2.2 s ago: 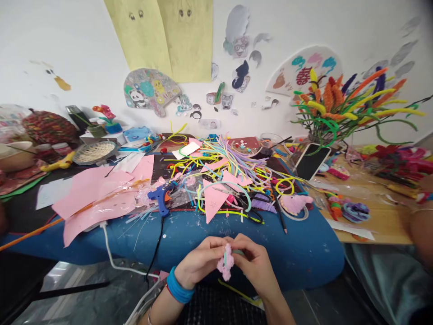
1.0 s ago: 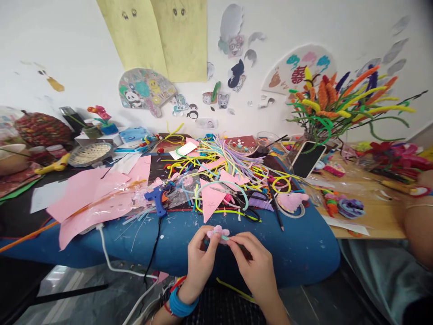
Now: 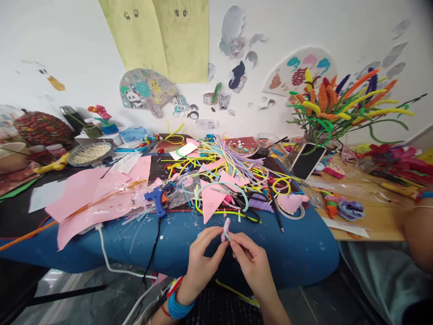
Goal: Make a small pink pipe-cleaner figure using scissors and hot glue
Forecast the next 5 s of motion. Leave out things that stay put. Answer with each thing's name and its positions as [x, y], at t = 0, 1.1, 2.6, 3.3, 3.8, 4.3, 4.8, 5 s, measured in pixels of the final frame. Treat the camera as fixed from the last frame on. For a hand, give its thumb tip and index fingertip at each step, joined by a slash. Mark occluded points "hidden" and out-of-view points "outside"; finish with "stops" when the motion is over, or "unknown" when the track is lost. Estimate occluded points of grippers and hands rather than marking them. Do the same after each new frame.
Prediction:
pink pipe-cleaner figure with mint green wrap: [226, 231] [228, 244] [221, 236] [222, 240] [221, 243] [230, 237] [229, 246] [228, 244]
left hand: [225, 243]/[227, 232] [224, 232]/[226, 244] [225, 238]/[230, 238] [223, 234]/[228, 236] [221, 229]/[225, 236] [224, 249]/[233, 240] [225, 238]/[227, 241] [223, 237]/[225, 239]
right hand: [232, 242]/[224, 235] [236, 244]/[234, 253] [234, 247]/[230, 252] [231, 242]/[227, 244] [227, 248]/[223, 252] [235, 245]/[229, 246] [238, 246]/[235, 251] [238, 242]/[236, 245]

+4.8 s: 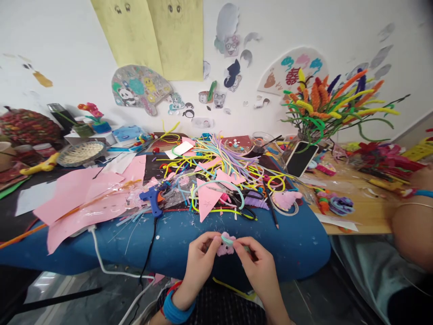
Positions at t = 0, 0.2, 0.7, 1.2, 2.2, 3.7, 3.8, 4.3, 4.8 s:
pink pipe-cleaner figure with mint green wrap: [226, 244] [225, 242] [226, 244] [219, 239] [232, 237] [232, 250] [235, 250] [237, 252] [235, 237]
left hand: [222, 236]/[224, 239] [220, 235]/[222, 237] [222, 235]/[222, 239] [217, 230]/[219, 235] [225, 238]/[231, 235] [227, 245]/[232, 243] [227, 245]/[232, 246] [230, 242]/[229, 239] [230, 238]/[232, 248]
right hand: [235, 243]/[231, 248] [234, 240]/[232, 242] [234, 240]/[230, 244] [228, 244]/[226, 249] [237, 242]/[232, 242] [238, 243]/[238, 248] [241, 245]/[241, 250] [242, 251]/[236, 252] [238, 256]/[226, 246]

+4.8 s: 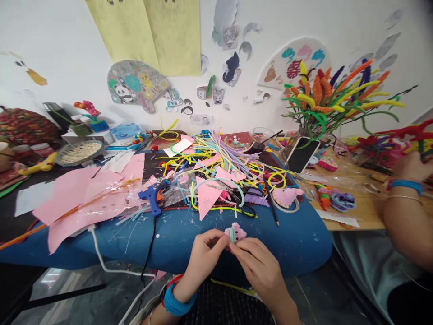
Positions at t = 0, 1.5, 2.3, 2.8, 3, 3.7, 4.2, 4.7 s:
pink pipe-cleaner figure with mint green wrap: [235, 235] [235, 241] [233, 242] [233, 253] [234, 250] [233, 252] [230, 240] [231, 239]
left hand: [229, 236]/[232, 245] [229, 242]/[233, 240] [230, 239]/[235, 244] [230, 242]/[233, 245] [230, 241]/[232, 242] [231, 242]/[232, 242] [224, 246]/[227, 244] [224, 248]/[228, 244]
right hand: [238, 254]/[226, 244] [238, 252]/[239, 268] [238, 256]/[230, 262] [241, 249]/[236, 258] [242, 246]/[245, 257] [241, 247]/[237, 247] [236, 247]/[232, 245] [237, 247]/[232, 244]

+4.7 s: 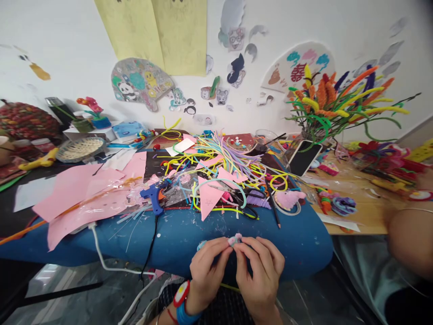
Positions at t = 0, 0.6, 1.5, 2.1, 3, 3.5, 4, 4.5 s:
pink pipe-cleaner figure with mint green wrap: [235, 240] [232, 249] [225, 236] [225, 237] [188, 235] [136, 224] [123, 214] [127, 209]
blue hot glue gun: [152, 197] [152, 197] [152, 197] [152, 197] [152, 197] [151, 195] [156, 196] [199, 199]
left hand: [227, 249]/[232, 246] [230, 243]/[231, 238] [216, 237]/[217, 238] [217, 242]/[214, 241] [197, 242]/[193, 227] [147, 222]/[136, 207] [132, 212]/[121, 207] [137, 205]/[127, 200]
right hand: [241, 249]/[236, 246] [238, 245]/[228, 240] [231, 244]/[229, 228] [230, 244]/[228, 230] [196, 231]/[198, 229] [149, 208]/[162, 195] [162, 208]/[162, 198] [187, 202]/[185, 202]

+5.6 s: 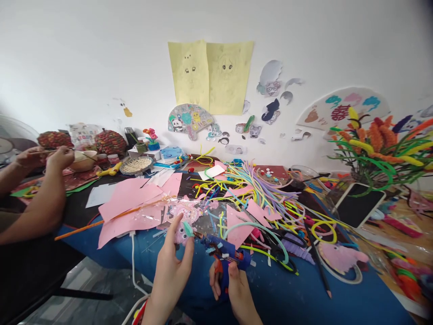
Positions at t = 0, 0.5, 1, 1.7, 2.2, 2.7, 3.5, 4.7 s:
pink pipe-cleaner figure with mint green wrap: [183, 231] [185, 232] [183, 232] [164, 228] [183, 246] [210, 251] [235, 284] [234, 287]
blue hot glue gun: [227, 251] [227, 251] [227, 252] [222, 249] [189, 217] [189, 224] stops
left hand: [188, 236]/[179, 215] [191, 237]/[181, 215] [189, 236]/[179, 215] [173, 232]/[159, 211] [182, 248]/[193, 224] [211, 254]/[212, 235] [219, 293]/[225, 273] [232, 295]/[226, 278]
right hand: [232, 259]/[211, 286] [227, 256]/[209, 281] [226, 255]/[211, 284] [216, 259]/[211, 264] [191, 229]/[195, 215] [217, 254]/[212, 240] [246, 287]/[242, 280] [244, 292]/[242, 289]

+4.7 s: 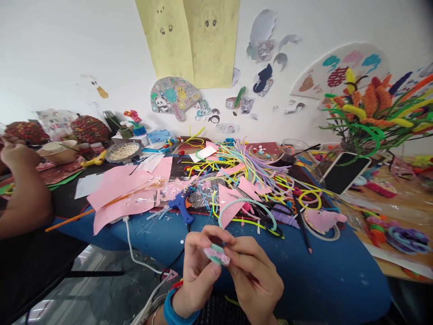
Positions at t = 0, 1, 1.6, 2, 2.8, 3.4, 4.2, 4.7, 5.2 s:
pink pipe-cleaner figure with mint green wrap: [216, 255] [220, 238] [220, 247] [221, 249] [221, 246] [221, 244] [247, 297] [249, 299] [248, 283]
left hand: [215, 263]/[209, 249] [218, 246]/[217, 229] [218, 254]/[216, 244] [221, 257]/[219, 248] [221, 252]/[221, 246] [222, 249]/[222, 243] [229, 294]/[235, 300] [232, 295]/[244, 289] [237, 283]/[239, 282]
right hand: [227, 258]/[223, 256] [229, 243]/[227, 243] [228, 253]/[227, 242] [231, 249]/[228, 244] [234, 247]/[228, 247] [232, 246]/[226, 241] unknown

